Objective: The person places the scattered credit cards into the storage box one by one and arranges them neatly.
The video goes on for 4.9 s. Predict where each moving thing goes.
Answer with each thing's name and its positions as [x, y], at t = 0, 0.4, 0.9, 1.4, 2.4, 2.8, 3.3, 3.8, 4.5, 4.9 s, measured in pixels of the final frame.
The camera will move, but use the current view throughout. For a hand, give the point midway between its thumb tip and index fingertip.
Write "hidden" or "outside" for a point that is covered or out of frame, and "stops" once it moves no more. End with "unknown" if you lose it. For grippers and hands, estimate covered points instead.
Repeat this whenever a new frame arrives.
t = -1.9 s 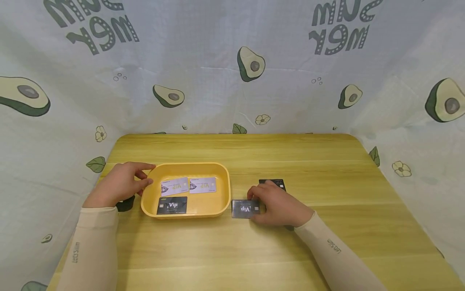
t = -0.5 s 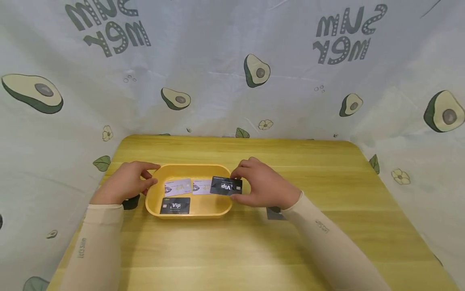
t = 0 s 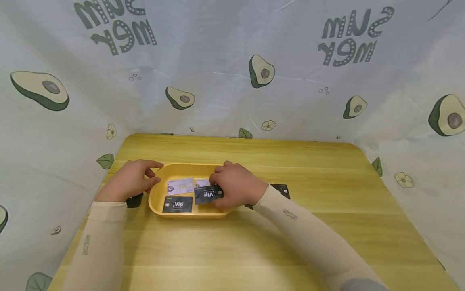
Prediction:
black VIP card: [209, 194] [209, 201] [208, 202] [209, 204] stops
right hand: [224, 196] [225, 203] [222, 204] [222, 205] [222, 203] [228, 187] [264, 182] [293, 183] [291, 190] [290, 190]

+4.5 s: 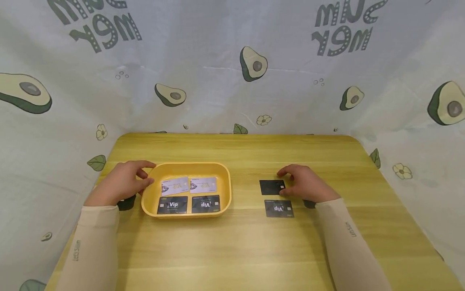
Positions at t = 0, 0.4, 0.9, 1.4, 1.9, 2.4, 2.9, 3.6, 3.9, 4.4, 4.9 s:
plain black chip card: [272, 188] [272, 187] [273, 186] [273, 187] [275, 187] [277, 187] [276, 186] [277, 186] [277, 186] [277, 184] [277, 177]
yellow plastic storage box: [187, 190] [187, 190] [187, 190] [187, 190] [187, 190] [187, 190] [187, 190] [187, 190] [188, 190] [199, 197] [208, 200]
left hand: [161, 175] [161, 175] [161, 175] [161, 176] [162, 175] [162, 175] [162, 176] [161, 175] [162, 176] [173, 181] [182, 185]

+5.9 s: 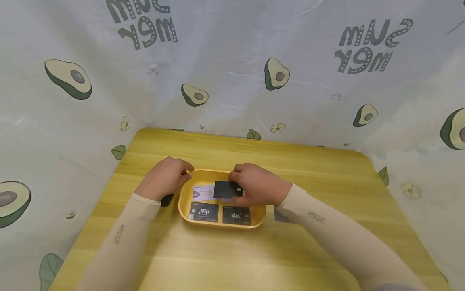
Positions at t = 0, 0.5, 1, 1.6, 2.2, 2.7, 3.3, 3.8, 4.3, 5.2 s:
plain black chip card: [228, 190] [208, 197] [204, 202] stops
right hand: [240, 194] [220, 199] [215, 204] [216, 204] [237, 186] [296, 192] [306, 220] stops

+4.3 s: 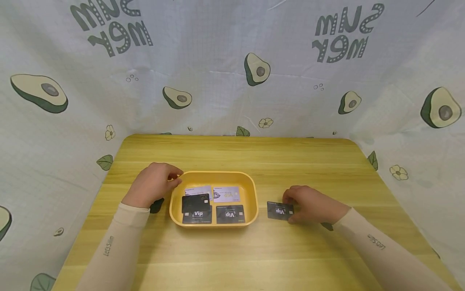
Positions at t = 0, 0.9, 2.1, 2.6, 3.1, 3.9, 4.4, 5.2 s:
black VIP card: [280, 211] [281, 211] [281, 193] [257, 185] [229, 194] [226, 201] stops
right hand: [297, 215] [296, 215] [296, 198] [272, 188] [244, 196] [240, 202] stops

